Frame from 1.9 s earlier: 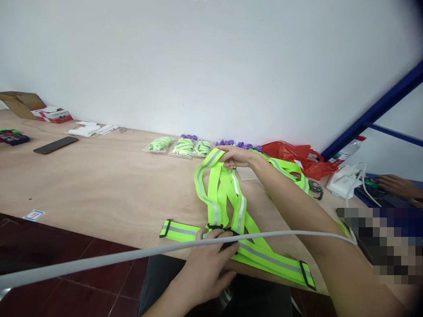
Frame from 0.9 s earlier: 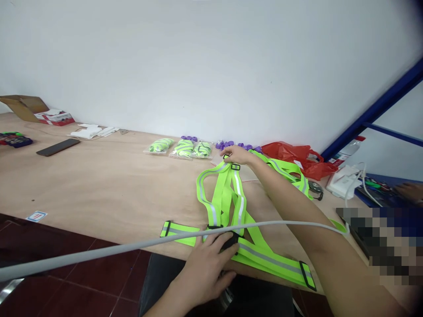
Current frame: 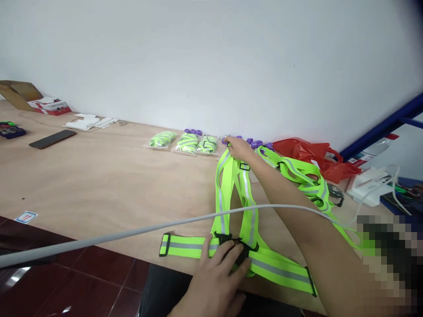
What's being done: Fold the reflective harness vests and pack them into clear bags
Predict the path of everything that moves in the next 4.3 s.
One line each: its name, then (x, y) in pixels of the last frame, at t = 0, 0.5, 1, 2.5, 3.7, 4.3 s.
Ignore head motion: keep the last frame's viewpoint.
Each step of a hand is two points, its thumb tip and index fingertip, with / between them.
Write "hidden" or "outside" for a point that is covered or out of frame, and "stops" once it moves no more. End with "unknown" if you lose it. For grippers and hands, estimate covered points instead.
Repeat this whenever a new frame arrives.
neon green reflective harness vest: (235, 220) (235, 223) (236, 223) (233, 222) (228, 227) (226, 227)
left hand: (249, 297)/(252, 262) (249, 308)/(251, 265) (248, 303)/(255, 262) (248, 298)/(253, 263) (230, 272)/(242, 262) (230, 278)/(237, 262)
right hand: (230, 148)/(223, 142) (225, 151)/(218, 147) (236, 158)/(236, 153) (247, 160)/(249, 154) (244, 160)/(248, 154) (244, 154)/(245, 153)

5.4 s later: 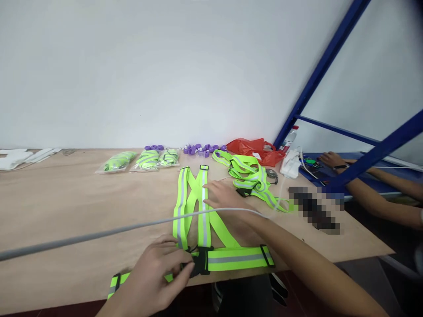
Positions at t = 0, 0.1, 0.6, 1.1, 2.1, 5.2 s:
neon green reflective harness vest: (194, 229) (193, 229) (188, 221) (189, 218) (193, 225) (192, 230)
left hand: (189, 261)/(190, 274) (185, 248)/(172, 272) unknown
right hand: (204, 201)/(201, 190) (203, 211)/(199, 200) (170, 248)/(171, 222) (172, 264)/(167, 237) (319, 221)/(319, 219) (265, 266)/(252, 243)

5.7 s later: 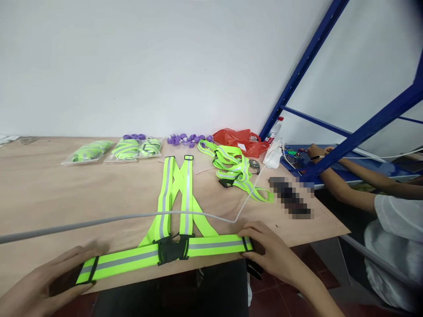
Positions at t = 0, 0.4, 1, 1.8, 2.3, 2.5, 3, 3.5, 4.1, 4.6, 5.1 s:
right hand: (245, 252)/(237, 240) (235, 252)/(228, 237) (165, 277)/(159, 242) (165, 230)/(162, 208) (166, 226)/(162, 208) (166, 227)/(161, 209) (167, 225)/(162, 211) (175, 161)/(174, 152) (179, 158)/(176, 157) (179, 162)/(174, 159) (180, 160)/(175, 149)

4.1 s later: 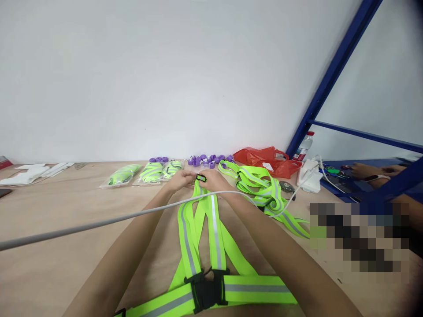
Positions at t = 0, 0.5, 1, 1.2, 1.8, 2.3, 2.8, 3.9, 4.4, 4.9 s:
neon green reflective harness vest: (204, 248) (203, 248) (204, 246) (204, 244) (204, 238) (203, 238) (204, 238) (204, 256) (205, 250) (206, 262)
left hand: (198, 175)/(198, 177) (197, 173)/(196, 173) (195, 170)/(196, 170) (194, 168)/(196, 169) (192, 164)/(195, 166) (191, 160)/(193, 162) (194, 163)/(195, 164) (195, 170)/(194, 170) (195, 175)/(194, 171) outside/(219, 305)
right hand: (201, 181)/(198, 180) (201, 185)/(196, 182) (202, 182)/(197, 171) (196, 190)/(197, 175) (193, 210)/(196, 214) (191, 219)/(203, 224) (191, 223)/(203, 230) outside/(189, 297) (226, 296)/(213, 273) outside/(223, 294)

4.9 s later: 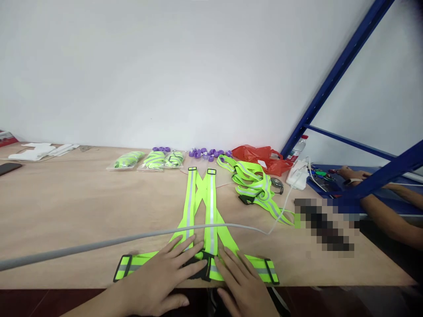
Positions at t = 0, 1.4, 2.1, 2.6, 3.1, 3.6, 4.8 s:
left hand: (185, 301)/(209, 264) (213, 279)/(224, 243) (202, 288)/(220, 254) (203, 283)/(219, 254) (203, 281)/(213, 251) (195, 280)/(206, 256) (200, 280)/(212, 252)
right hand: (225, 280)/(213, 258) (216, 188)/(212, 176) (210, 175)/(210, 170) unknown

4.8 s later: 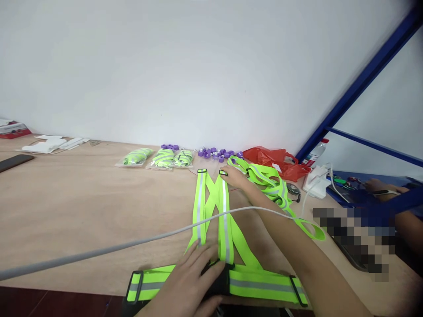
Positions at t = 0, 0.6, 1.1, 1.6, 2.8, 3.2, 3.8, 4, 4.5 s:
neon green reflective harness vest: (213, 241) (214, 241) (214, 241) (214, 241) (214, 241) (215, 240) (215, 236) (214, 236) (213, 231)
left hand: (214, 295)/(227, 264) (210, 292)/(213, 246) (212, 295)/(211, 245) (212, 298)/(211, 246) (201, 259)/(198, 225) (216, 232)/(214, 211) (215, 237)/(214, 210) (213, 230)/(213, 207) (215, 200)/(211, 186)
right hand: (222, 175)/(219, 169) (209, 189)/(212, 176) (183, 220)/(179, 202) (190, 196)/(190, 184) unknown

